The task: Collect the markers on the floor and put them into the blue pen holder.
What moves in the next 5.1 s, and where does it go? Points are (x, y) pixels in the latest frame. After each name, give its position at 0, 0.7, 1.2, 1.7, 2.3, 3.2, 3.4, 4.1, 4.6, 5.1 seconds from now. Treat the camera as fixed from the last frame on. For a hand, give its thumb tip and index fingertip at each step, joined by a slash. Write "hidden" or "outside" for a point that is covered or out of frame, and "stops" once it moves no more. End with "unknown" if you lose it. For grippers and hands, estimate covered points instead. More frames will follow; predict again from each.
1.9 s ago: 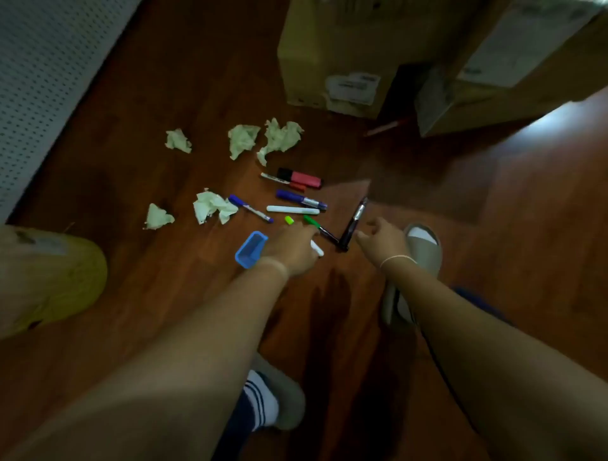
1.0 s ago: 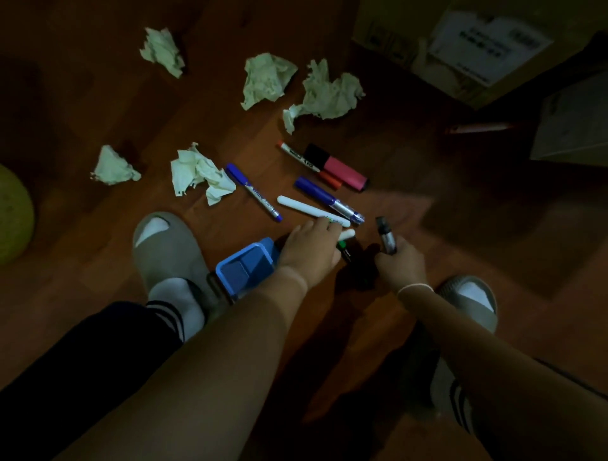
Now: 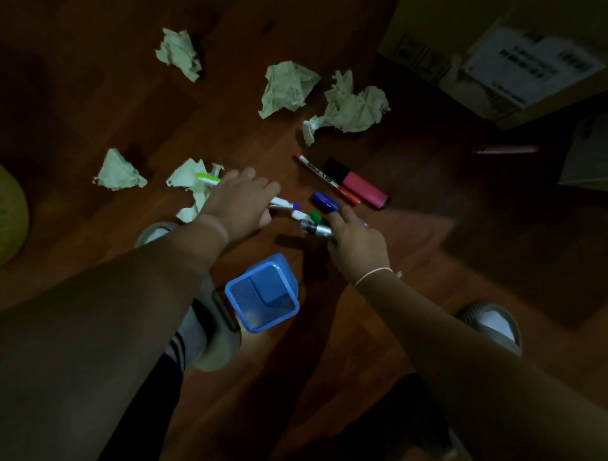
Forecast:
white highlighter with lime tip: (237, 189) (286, 175) (292, 177) (315, 162) (283, 164) (201, 378) (215, 376) hidden hidden hidden
black marker: (323, 231) (345, 224) (398, 223) (477, 164) (451, 189) (309, 409) (302, 399) (294, 386) hidden hidden
green-capped pen: (319, 219) (354, 238) (401, 235) (479, 175) (446, 198) (303, 342) (294, 333) (273, 324) (277, 312) hidden
thin blue-capped marker: (275, 205) (316, 189) (325, 194) (365, 189) (340, 155) (210, 356) (221, 353) (215, 348) (213, 352) hidden
white pen: (304, 218) (345, 221) (375, 224) (401, 215) (436, 203) (284, 341) (279, 338) (259, 336) (260, 331) (258, 309)
thick blue marker: (333, 206) (335, 209) (376, 216) hidden hidden hidden hidden hidden hidden hidden
thin red-capped marker: (328, 180) (328, 180) (343, 206) (367, 205) (360, 161) (242, 319) (242, 327) hidden hidden hidden
pink highlighter: (356, 184) (356, 184) (356, 184) (372, 193) (346, 145) (236, 351) (246, 346) (245, 339) (243, 333) (245, 323)
thick red marker: (510, 149) (510, 149) (510, 149) (510, 149) (481, 271) outside outside (266, 452) (264, 439) (162, 453)
left hand: (266, 211)/(269, 193) (304, 188)/(318, 168) (320, 196)/(325, 174) (357, 187)/(358, 182) (347, 171)/(330, 154) (256, 331)/(253, 342) (263, 330)/(261, 342) (242, 335)/(236, 345) (241, 321)/(238, 346) (243, 326)/(249, 340)
right hand: (331, 235)/(329, 220) (354, 244)/(357, 222) (398, 242)/(406, 223) (496, 171)/(490, 145) (444, 223)/(454, 204) (275, 378)/(281, 385) (273, 364)/(280, 378) (260, 354)/(262, 359) (251, 346)/(258, 361) (260, 346)/(262, 342)

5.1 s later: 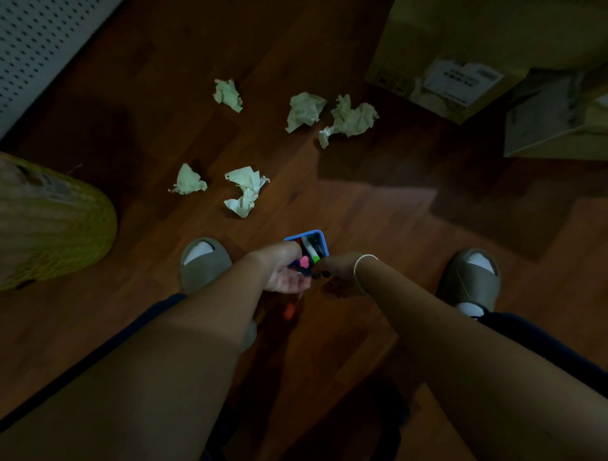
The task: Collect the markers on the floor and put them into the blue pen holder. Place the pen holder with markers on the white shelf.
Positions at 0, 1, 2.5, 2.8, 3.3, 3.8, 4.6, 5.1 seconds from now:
thick red marker: (295, 303) (295, 303) (349, 273) (334, 268) (309, 260) (308, 253) hidden hidden
left hand: (302, 265)/(309, 271) (288, 246)/(285, 240) (285, 262)/(288, 251) (286, 265)/(286, 251) (286, 260)/(287, 246) (284, 249)/(290, 235) unknown
right hand: (314, 279)/(315, 277) (301, 310)/(293, 292) (365, 270)/(367, 266) (340, 266)/(347, 260) (338, 261)/(342, 237) (326, 259)/(321, 243) unknown

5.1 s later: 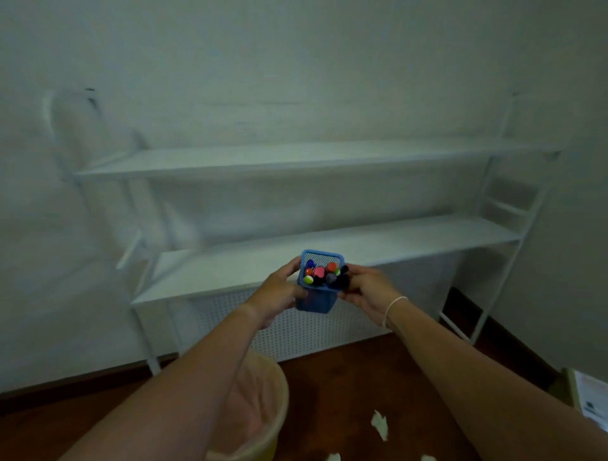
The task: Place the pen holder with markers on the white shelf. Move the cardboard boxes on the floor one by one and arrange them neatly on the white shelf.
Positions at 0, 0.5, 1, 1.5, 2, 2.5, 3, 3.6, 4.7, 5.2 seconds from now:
blue pen holder: (319, 282) (225, 264) (180, 259) (176, 262) (172, 252) (170, 249) (165, 249) (160, 247) (169, 250) (169, 250)
pink highlighter: (319, 273) (220, 251) (176, 246) (168, 243) (164, 234) hidden hidden hidden hidden hidden
thick red marker: (332, 268) (232, 243) (186, 239) (177, 238) (171, 228) (168, 226) (165, 226) (159, 224) (162, 223) hidden
left hand: (308, 293)/(316, 257) (217, 270)/(216, 238) (174, 262)/(171, 238) (165, 258)/(168, 243) (159, 247)/(160, 233) (161, 247)/(157, 237) (156, 253)/(152, 251) (158, 251)/(165, 245) (295, 230)/(306, 230) (515, 285)/(503, 275)
right hand: (346, 289)/(336, 270) (254, 269)/(239, 241) (197, 261)/(192, 241) (185, 250)/(186, 242) (179, 241)/(180, 239) (183, 244)/(190, 242) (210, 247)/(215, 244) (175, 256)/(172, 237) (349, 248)/(362, 236) (606, 342)/outside

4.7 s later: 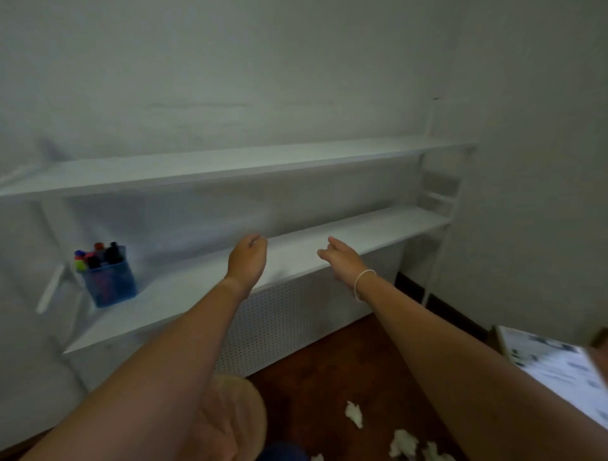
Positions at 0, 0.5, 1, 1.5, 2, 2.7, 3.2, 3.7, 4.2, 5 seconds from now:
cardboard box with large SPX label: (546, 371) (546, 371) (546, 371) (574, 390) (554, 390) (550, 340) (588, 239) (512, 121) (286, 97) (80, 101)
left hand: (261, 239)/(273, 237) (470, 265)/(456, 257) (570, 341)/(548, 328) (554, 391)/(532, 378) (537, 406)/(525, 400) (519, 314)/(510, 312) (552, 197)/(532, 192) (517, 23)/(414, 27) outside outside
right hand: (319, 250)/(328, 236) (539, 301)/(545, 285) outside outside outside outside outside (583, 79)/(534, 90) (359, 45)/(334, 60) (162, 17)/(164, 50)

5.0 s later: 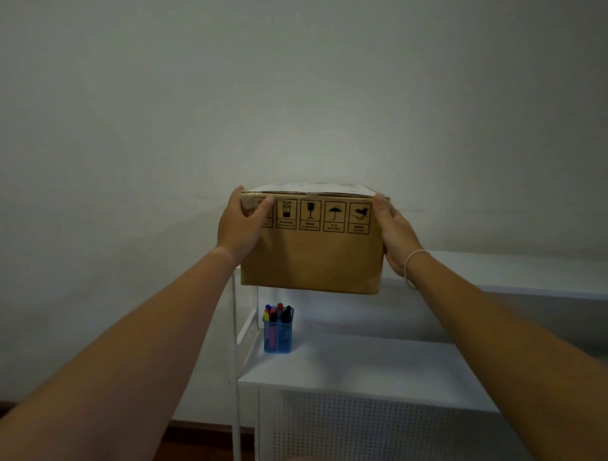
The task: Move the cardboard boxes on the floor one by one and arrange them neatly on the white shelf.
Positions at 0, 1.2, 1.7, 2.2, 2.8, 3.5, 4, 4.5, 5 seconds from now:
cardboard box with large SPX label: (313, 240) (335, 242) stops
clear-taped cardboard box with handwriting: hidden hidden hidden hidden hidden hidden hidden outside (562, 272)
left hand: (271, 195)/(252, 188) (567, 163)/(504, 134) unknown
right hand: (377, 186)/(369, 192) outside unknown

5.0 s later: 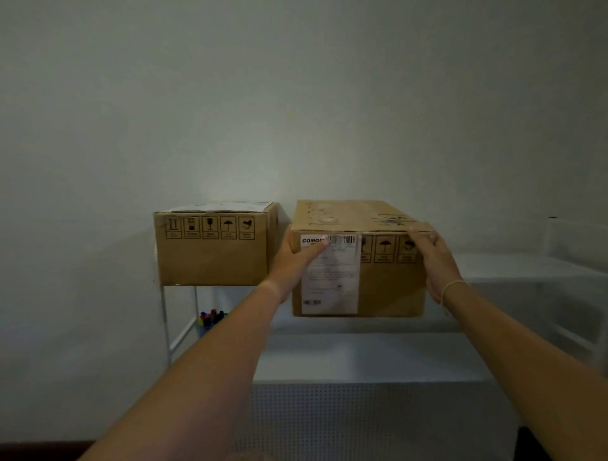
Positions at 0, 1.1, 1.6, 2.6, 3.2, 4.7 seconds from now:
clear-taped cardboard box with handwriting: (359, 259) (310, 243) (318, 258) hidden hidden hidden
left hand: (329, 243)/(318, 224) (273, 230)/(260, 202) (463, 288)/(449, 268) unknown
right hand: (406, 225)/(414, 220) (343, 238)/(361, 231) (550, 322)/(569, 312) unknown

